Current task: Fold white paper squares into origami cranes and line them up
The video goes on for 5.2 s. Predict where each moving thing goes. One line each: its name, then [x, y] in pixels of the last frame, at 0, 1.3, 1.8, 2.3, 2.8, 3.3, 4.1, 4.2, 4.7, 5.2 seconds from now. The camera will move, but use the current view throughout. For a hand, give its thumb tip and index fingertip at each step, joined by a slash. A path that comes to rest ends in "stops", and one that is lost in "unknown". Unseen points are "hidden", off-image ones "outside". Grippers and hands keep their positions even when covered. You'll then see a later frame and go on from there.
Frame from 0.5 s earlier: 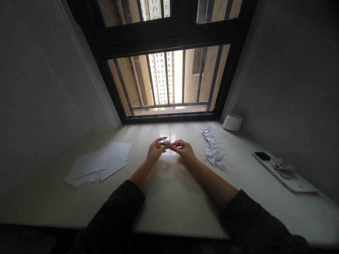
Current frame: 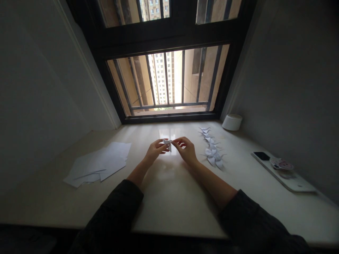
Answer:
left hand: [169, 144]/[169, 140] [169, 150]/[169, 147] [169, 152]/[169, 148] [167, 150]/[167, 147] [165, 150]/[167, 146] [165, 150]/[167, 147] [164, 146]/[167, 145] [165, 147]/[165, 140] [166, 147]/[165, 137] [169, 150]/[169, 140]
right hand: [173, 142]/[174, 143] [171, 146]/[171, 145] [175, 143]/[176, 145] [175, 144]/[176, 143] [170, 148]/[170, 143] [170, 149]/[169, 145] [171, 147]/[168, 146] [173, 146]/[169, 145] [171, 145]/[169, 140] [169, 149]/[169, 143]

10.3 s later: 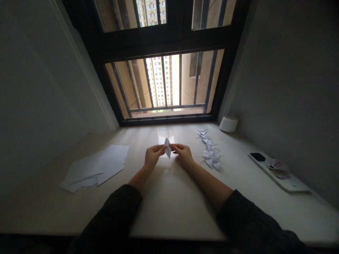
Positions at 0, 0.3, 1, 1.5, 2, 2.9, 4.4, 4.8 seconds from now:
left hand: [167, 147]/[166, 145] [167, 147]/[166, 144] [168, 148]/[168, 146] [167, 150]/[167, 146] [168, 150]/[168, 145] stops

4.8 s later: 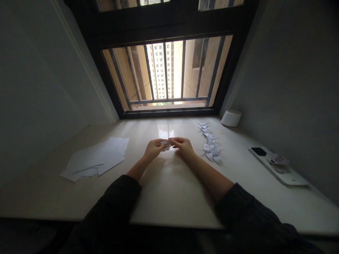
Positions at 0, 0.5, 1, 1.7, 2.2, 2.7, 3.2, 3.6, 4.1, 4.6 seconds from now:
partly folded white paper crane: [166, 145] [168, 144] [169, 144] [168, 145] [169, 144] [164, 141] [166, 141] [169, 137] [164, 139] [166, 141]
left hand: [170, 144]/[170, 142] [171, 145]/[170, 144] [171, 144]/[170, 145] [170, 145]/[170, 146] [171, 144]/[170, 146] [166, 139]/[166, 140] stops
right hand: [170, 140]/[169, 141] [174, 136]/[170, 140] [175, 134]/[170, 139] [172, 137]/[171, 143] [174, 136]/[170, 141] [171, 138]/[170, 139] [171, 139]/[170, 142] [172, 138]/[172, 139] [168, 143]/[168, 139] [172, 139]/[171, 137]

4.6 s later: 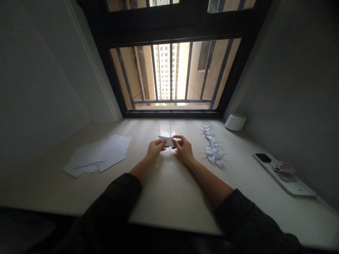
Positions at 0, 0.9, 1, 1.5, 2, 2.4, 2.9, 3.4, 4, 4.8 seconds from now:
left hand: [168, 140]/[169, 141] [163, 136]/[164, 138] [163, 135]/[165, 136] [168, 140]/[166, 133] [167, 139]/[166, 134] [166, 138]/[166, 135] [166, 138]/[166, 136] [168, 141]/[168, 137] [170, 142]/[171, 141] [174, 145]/[175, 144]
right hand: [174, 140]/[173, 138] [171, 143]/[169, 143] [170, 142]/[169, 142] [170, 143]/[170, 143] [171, 141]/[171, 142] [172, 141]/[170, 140] [172, 145]/[169, 138] [173, 145]/[170, 139] [173, 143]/[169, 137] [174, 144]/[170, 140]

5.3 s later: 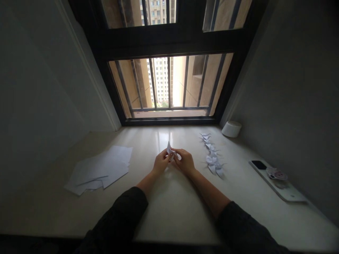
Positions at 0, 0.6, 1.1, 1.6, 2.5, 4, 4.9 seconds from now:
left hand: [174, 153]/[174, 151] [172, 151]/[171, 147] [171, 152]/[169, 146] [170, 152]/[169, 147] [168, 150]/[168, 148] [166, 151]/[169, 145] [167, 150]/[166, 145]
right hand: [175, 156]/[171, 148] [174, 152]/[171, 147] [174, 151]/[171, 148] [174, 151]/[175, 151] [176, 148]/[176, 148] [174, 151]/[171, 149] [174, 151]/[171, 147]

